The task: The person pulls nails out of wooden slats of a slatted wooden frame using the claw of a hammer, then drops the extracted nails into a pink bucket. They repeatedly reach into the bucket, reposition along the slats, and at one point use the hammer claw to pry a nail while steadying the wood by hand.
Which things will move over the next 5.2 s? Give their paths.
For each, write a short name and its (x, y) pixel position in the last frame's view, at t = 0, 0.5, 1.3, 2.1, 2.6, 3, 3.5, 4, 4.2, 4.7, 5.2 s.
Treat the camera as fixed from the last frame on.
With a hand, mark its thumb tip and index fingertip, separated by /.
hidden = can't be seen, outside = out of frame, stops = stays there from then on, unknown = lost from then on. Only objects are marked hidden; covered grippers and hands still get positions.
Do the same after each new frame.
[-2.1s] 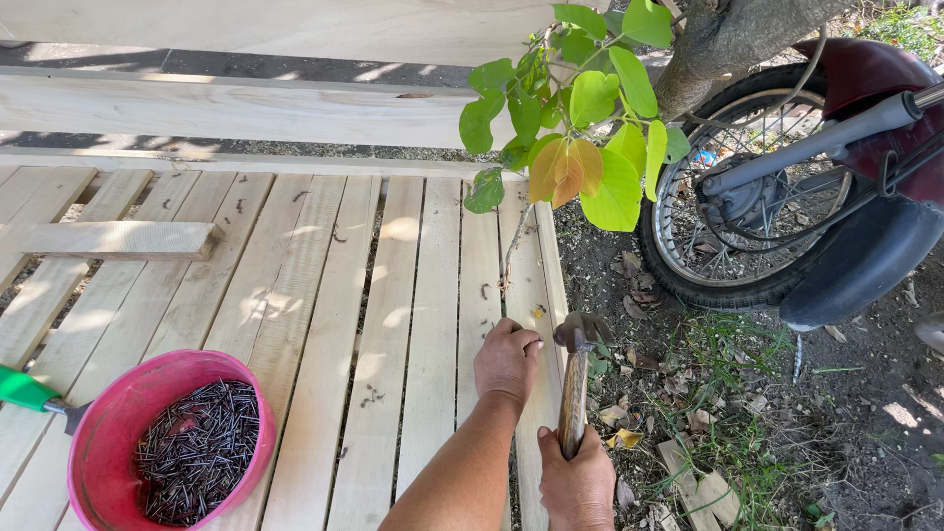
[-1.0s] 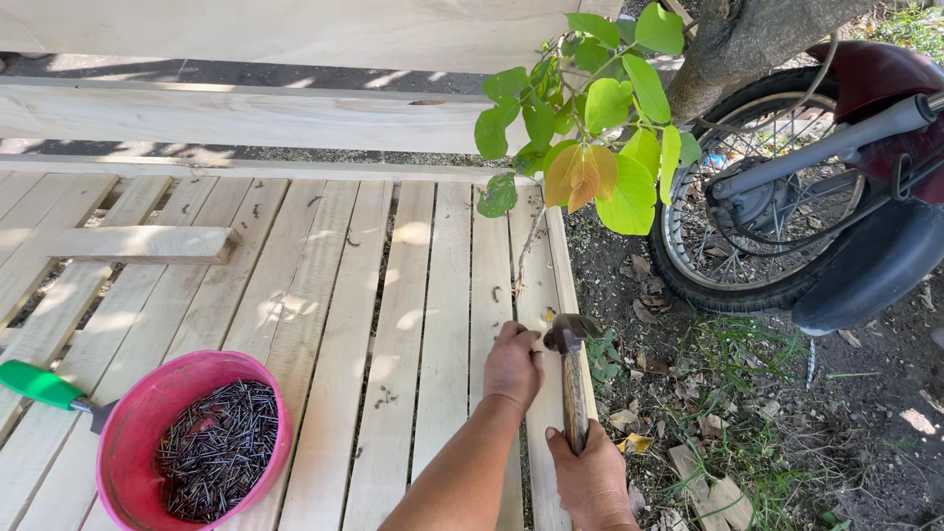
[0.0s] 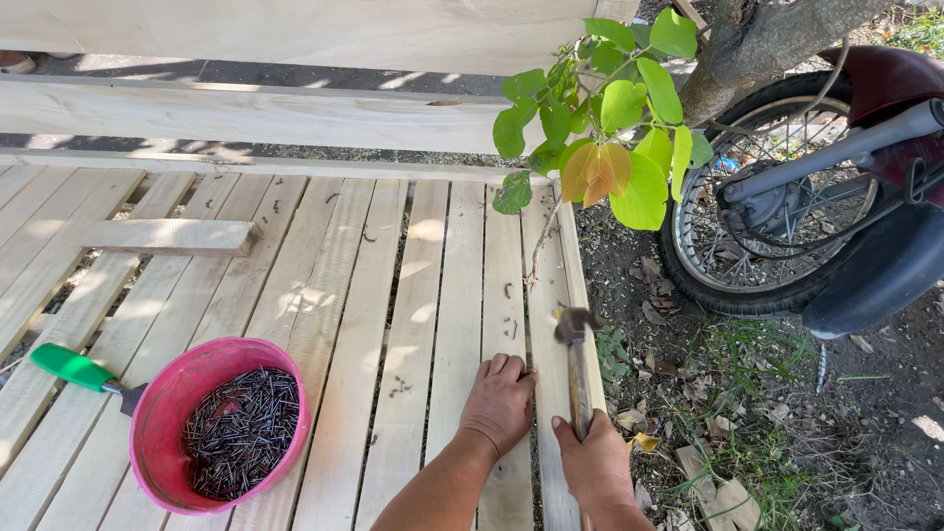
claw hammer with wooden handle: (578, 373) (575, 377) (578, 376) (588, 370) (590, 378) (583, 388) (569, 376) (574, 373) (564, 370) (545, 388) (548, 388)
left hand: (524, 399)/(533, 376) (528, 399)/(534, 377) (510, 379)/(520, 363) (309, 390)/(295, 368) (332, 383)/(314, 360) (314, 368)/(308, 356) (308, 377)/(305, 372) (309, 360)/(310, 352) (299, 353)/(297, 348) (306, 363)/(305, 352) (304, 361)/(305, 354)
right hand: (554, 418)/(581, 431) (552, 426)/(578, 438) (554, 421)/(578, 434) (565, 414)/(587, 432) (555, 408)/(593, 400) (562, 431)/(574, 444) (550, 419)/(573, 441) (554, 415)/(572, 439) (541, 414)/(561, 428) (532, 433)/(556, 458) (534, 433)/(559, 459)

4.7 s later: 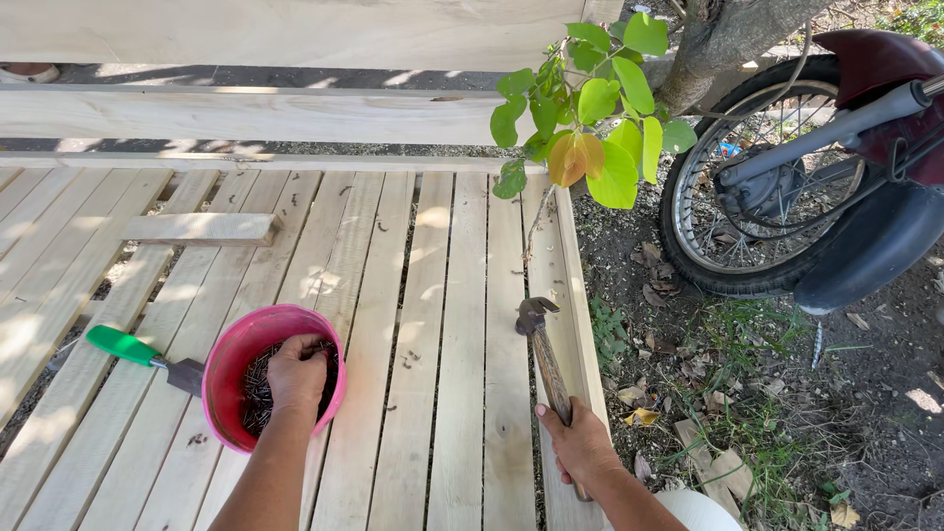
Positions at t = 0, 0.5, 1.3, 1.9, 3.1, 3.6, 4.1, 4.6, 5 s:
claw hammer with wooden handle: (547, 364) (550, 365) (547, 371) (544, 374) (551, 354) (550, 350) (540, 351) (542, 354) (537, 346)
left hand: (325, 346)/(323, 336) (323, 344)/(323, 337) (499, 321)/(498, 319) (498, 319)/(499, 317) (507, 325)/(507, 327) (494, 352)/(496, 348) (493, 367)/(499, 353) stops
right hand: (536, 406)/(559, 429) (538, 406)/(561, 430) (538, 410)/(560, 435) (538, 418)/(561, 443) (539, 398)/(559, 412) (538, 395)/(562, 408) (533, 396)/(554, 417) (536, 397)/(562, 415) (532, 395)/(553, 409)

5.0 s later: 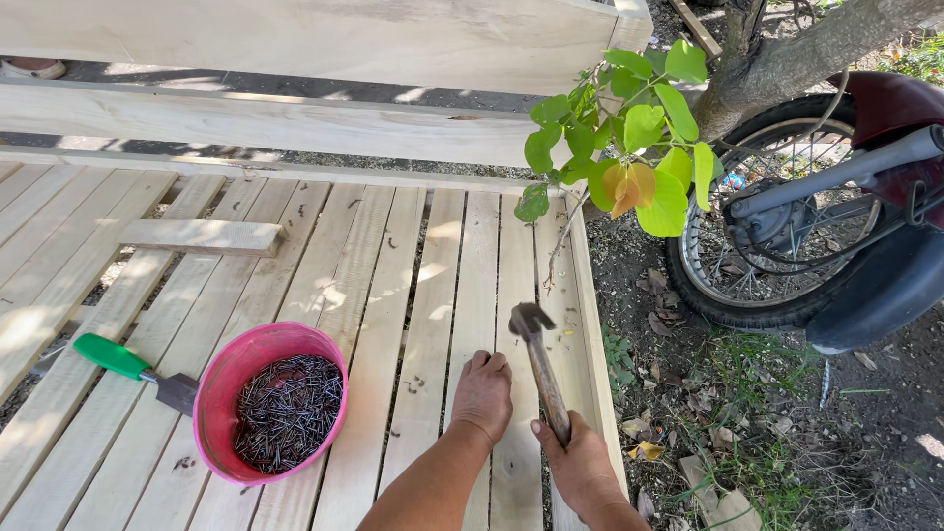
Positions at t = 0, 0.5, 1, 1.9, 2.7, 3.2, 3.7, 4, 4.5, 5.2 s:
claw hammer with wooden handle: (543, 373) (540, 376) (542, 379) (548, 388) (539, 393) stops
left hand: (496, 391)/(504, 383) (498, 389)/(504, 382) (499, 389)/(504, 380) (490, 388)/(503, 374) (337, 390)/(323, 366) (310, 355)/(307, 349) (324, 379)/(324, 350) (335, 374)/(333, 365) (308, 359)/(310, 348) (297, 345)/(299, 338)
right hand: (536, 424)/(556, 440) (534, 427)/(556, 443) (534, 426)/(559, 442) (543, 438)/(563, 464) stops

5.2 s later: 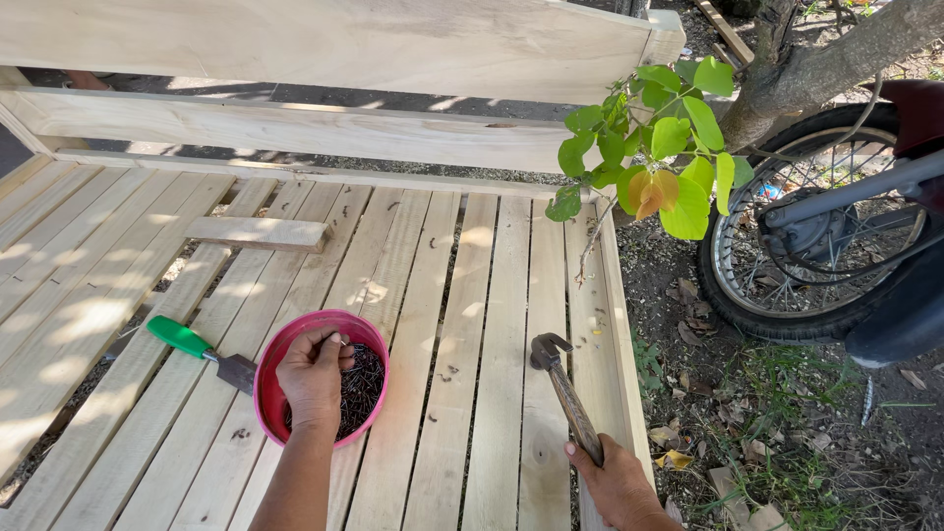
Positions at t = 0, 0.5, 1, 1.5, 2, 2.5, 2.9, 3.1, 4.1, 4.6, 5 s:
claw hammer with wooden handle: (568, 397) (569, 404) (567, 408) (563, 412) (556, 397) (543, 373) (544, 363) (533, 380) (538, 382) (584, 379) (588, 382)
small metal nail: (338, 341) (482, 331) (494, 337) (499, 340) (505, 343) (504, 343) hidden hidden hidden hidden hidden
left hand: (337, 337)/(339, 331) (482, 330)/(483, 326) (494, 340)/(495, 337) (498, 344)/(498, 340) (505, 348)/(505, 346) (503, 349)/(502, 347) (496, 373)/(499, 373) (496, 375)/(500, 373) (496, 372)/(501, 371) (496, 370)/(500, 369) (490, 376)/(490, 370)
right hand: (566, 441)/(591, 470) (572, 446)/(594, 473) (568, 453)/(593, 472) (564, 460)/(592, 479) (555, 440)/(579, 470) (535, 416)/(561, 442) (536, 410)/(558, 429) (530, 421)/(556, 439) (533, 425)/(559, 443) (569, 421)/(591, 439) (581, 422)/(601, 445)

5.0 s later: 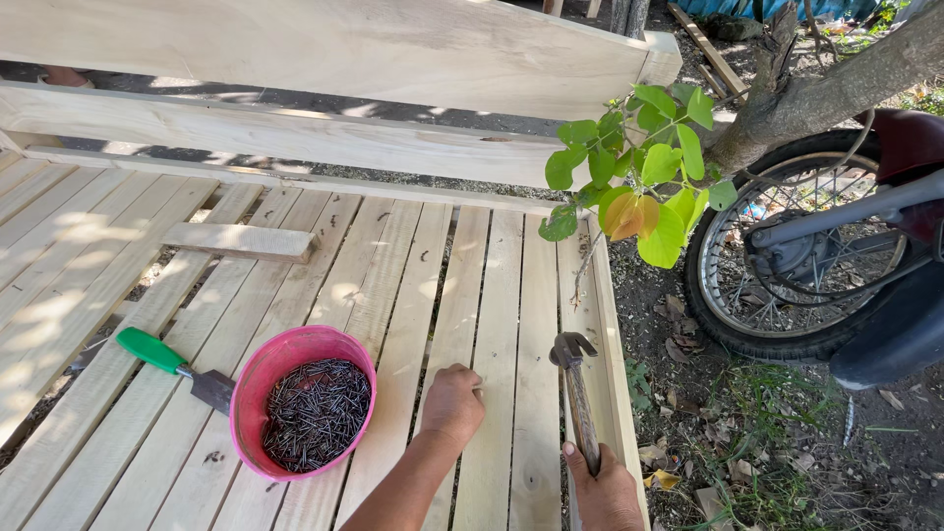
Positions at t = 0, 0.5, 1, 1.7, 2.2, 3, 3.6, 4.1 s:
claw hammer with wooden handle: (577, 400) (518, 419) (515, 421) (508, 420) (498, 422) (499, 408) (503, 379) (500, 392)
small metal nail: hidden hidden hidden hidden hidden (344, 325) (431, 339) (438, 347)
left hand: (477, 392)/(478, 386) (362, 389)/(345, 362) (338, 377)/(337, 374) (316, 368)/(317, 352) (314, 366)/(315, 353) (345, 329)/(343, 313) (436, 334)/(437, 331) (442, 344)/(445, 341)
right hand: (569, 441)/(589, 464) (528, 463)/(552, 479) (526, 464)/(549, 490) (513, 464)/(541, 485) (501, 463)/(528, 486) (505, 461)/(529, 468) (505, 430)/(523, 446) (500, 447)/(523, 472)

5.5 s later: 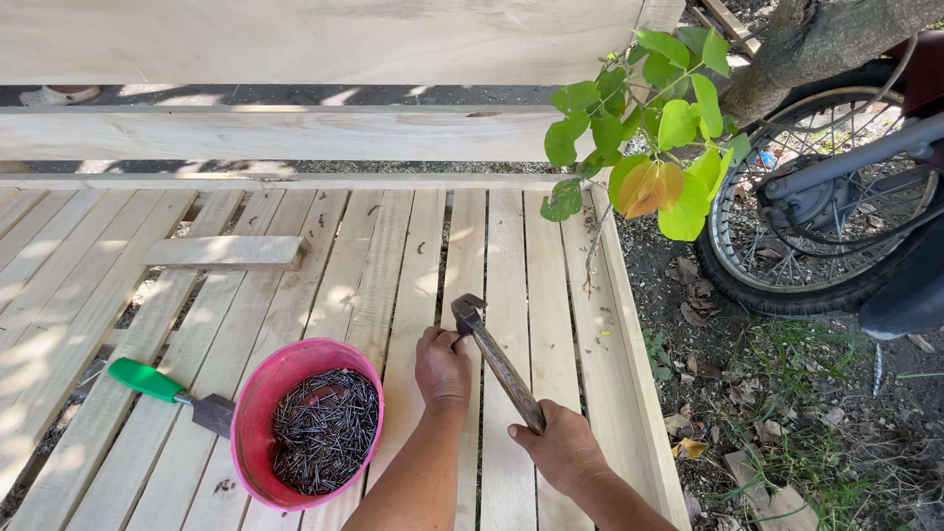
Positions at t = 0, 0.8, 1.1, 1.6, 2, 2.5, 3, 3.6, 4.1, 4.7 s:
claw hammer with wooden handle: (499, 363) (505, 361) (501, 366) (508, 350) (507, 361) (511, 385) (519, 393) (521, 393) (523, 393) (450, 409)
pink bucket of nails: (307, 423) (307, 423) (307, 423) (307, 423) (307, 423) (307, 423) (307, 423) (307, 423) (307, 423) (234, 424)
left hand: (462, 341)/(461, 340) (457, 364)/(462, 361) (458, 364)/(461, 362) (457, 363)/(461, 363) (456, 363)/(461, 361) (454, 361)/(458, 358) (423, 337)/(423, 336) (360, 388)/(355, 372) (338, 376)/(342, 360) (258, 371)/(261, 364)
right hand: (510, 427)/(538, 444) (514, 425)/(545, 438) (509, 432)/(536, 443) (509, 415)/(529, 427) (518, 431)/(546, 446) (521, 453)/(546, 465) (533, 461)/(558, 465) (537, 461)/(560, 465) (540, 461)/(561, 464) (476, 473)/(502, 475)

